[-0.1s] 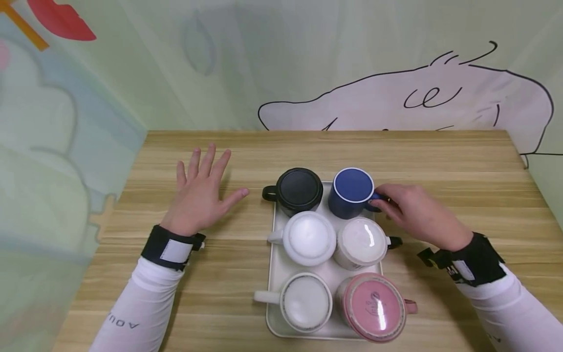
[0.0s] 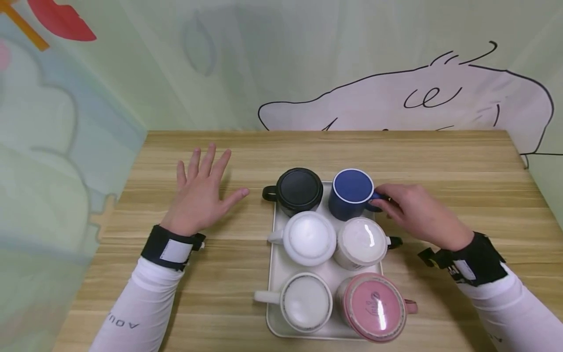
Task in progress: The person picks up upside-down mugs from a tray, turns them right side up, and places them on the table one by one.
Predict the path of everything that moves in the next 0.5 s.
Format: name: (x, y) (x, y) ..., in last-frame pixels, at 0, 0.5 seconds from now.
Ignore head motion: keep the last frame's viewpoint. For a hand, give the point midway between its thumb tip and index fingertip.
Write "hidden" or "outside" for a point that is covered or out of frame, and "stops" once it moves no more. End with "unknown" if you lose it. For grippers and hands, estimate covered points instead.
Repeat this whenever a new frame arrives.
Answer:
dark blue mug: (352, 194) (358, 182)
right hand: (361, 204) (369, 192)

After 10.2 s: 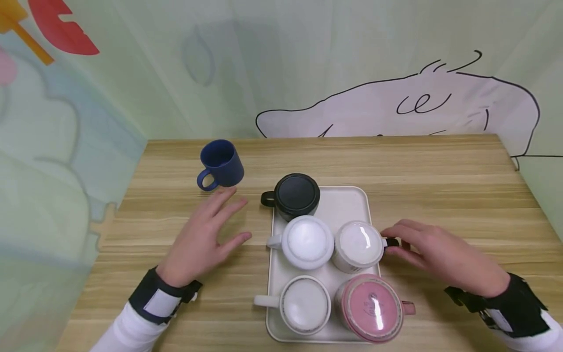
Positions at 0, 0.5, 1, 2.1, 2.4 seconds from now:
white ribbed mug with black handle: (358, 246) (358, 246) (366, 238) (362, 178) (353, 156)
left hand: (238, 218) (243, 227) (249, 225) (270, 200) (280, 190)
right hand: (371, 245) (368, 248) (378, 239) (380, 187) (371, 175)

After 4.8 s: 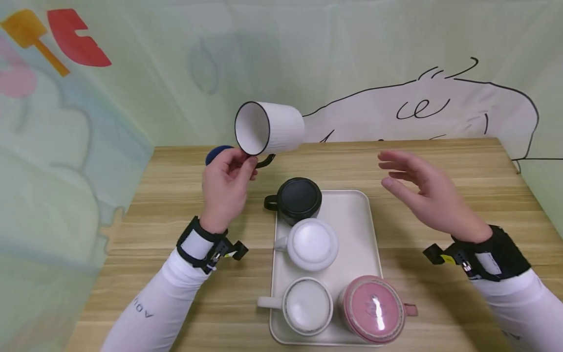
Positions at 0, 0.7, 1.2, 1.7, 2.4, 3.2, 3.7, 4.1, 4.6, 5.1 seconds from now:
white ribbed mug with black handle: hidden (263, 149) (263, 157) (266, 163) stops

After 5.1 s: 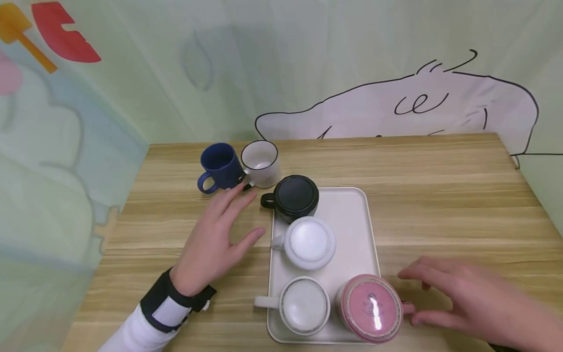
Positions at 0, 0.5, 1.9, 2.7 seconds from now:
pink ghost-patterned mug: (369, 307) (369, 307) (390, 247) (379, 159)
left hand: (249, 212) (243, 216) (251, 213) (281, 191)
right hand: (391, 299) (385, 309) (407, 258) (383, 184)

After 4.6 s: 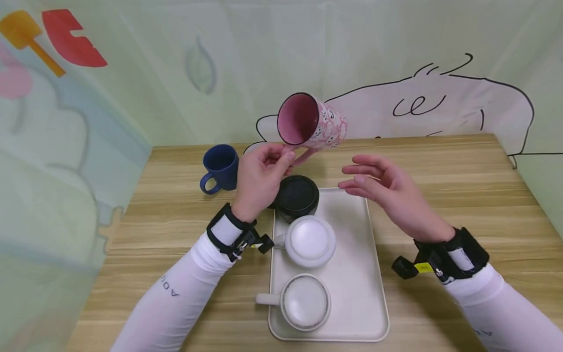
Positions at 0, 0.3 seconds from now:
right hand: (342, 169) (356, 171)

